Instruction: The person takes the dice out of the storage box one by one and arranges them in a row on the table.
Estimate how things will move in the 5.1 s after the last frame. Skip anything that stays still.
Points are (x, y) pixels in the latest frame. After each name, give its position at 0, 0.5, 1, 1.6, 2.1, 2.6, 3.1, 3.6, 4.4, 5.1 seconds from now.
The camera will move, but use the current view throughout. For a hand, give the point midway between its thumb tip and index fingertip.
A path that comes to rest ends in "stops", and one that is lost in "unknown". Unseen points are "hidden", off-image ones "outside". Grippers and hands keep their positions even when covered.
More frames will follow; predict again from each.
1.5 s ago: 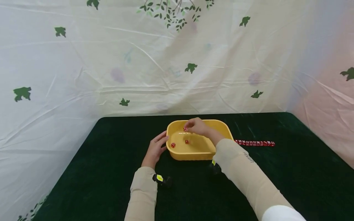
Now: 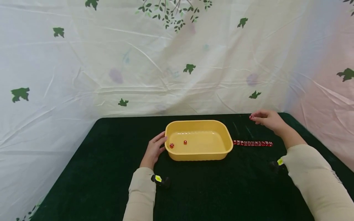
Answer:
red die with white pips: (252, 117) (271, 128) (275, 138) (274, 143) stops
right hand: (252, 117) (271, 127) (276, 137) (274, 143) (273, 142) (276, 140) (268, 124) (245, 115) (211, 115) (191, 122)

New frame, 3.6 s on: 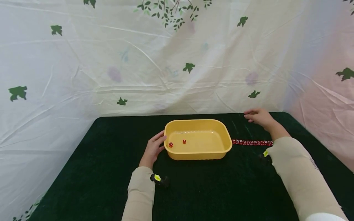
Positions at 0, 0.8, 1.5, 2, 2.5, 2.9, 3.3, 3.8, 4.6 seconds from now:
right hand: (244, 114) (210, 114) (190, 121) (178, 128) (173, 135) (172, 139) (172, 141) stops

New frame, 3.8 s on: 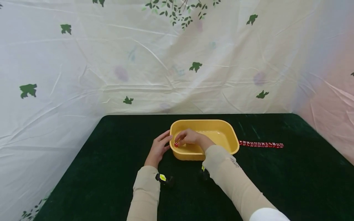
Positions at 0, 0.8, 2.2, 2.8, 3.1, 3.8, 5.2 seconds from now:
red die with white pips: (176, 144) (177, 144) (181, 137) (191, 130) (197, 126) (220, 120) (271, 126)
right hand: (178, 142) (177, 143) (181, 138) (191, 130) (197, 126) (221, 120) (272, 126)

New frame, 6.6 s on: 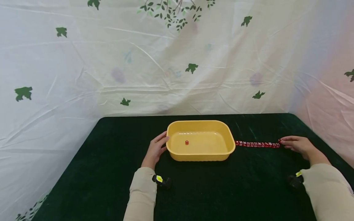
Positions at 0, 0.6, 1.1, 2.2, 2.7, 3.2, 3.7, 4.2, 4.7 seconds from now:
right hand: (280, 141) (281, 144) (280, 143) (267, 121) (246, 115) (226, 115) (207, 118) (195, 125) (189, 133)

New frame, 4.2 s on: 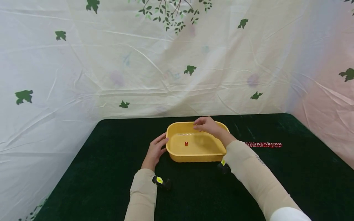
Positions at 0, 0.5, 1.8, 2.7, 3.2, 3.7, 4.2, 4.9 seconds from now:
red die with white pips: (186, 144) (186, 144) (187, 144) (187, 143) (188, 140) (192, 134) (204, 127) (226, 121)
right hand: (194, 126) (188, 134) (187, 144) (187, 144) (188, 141) (193, 135) (204, 127) (226, 122)

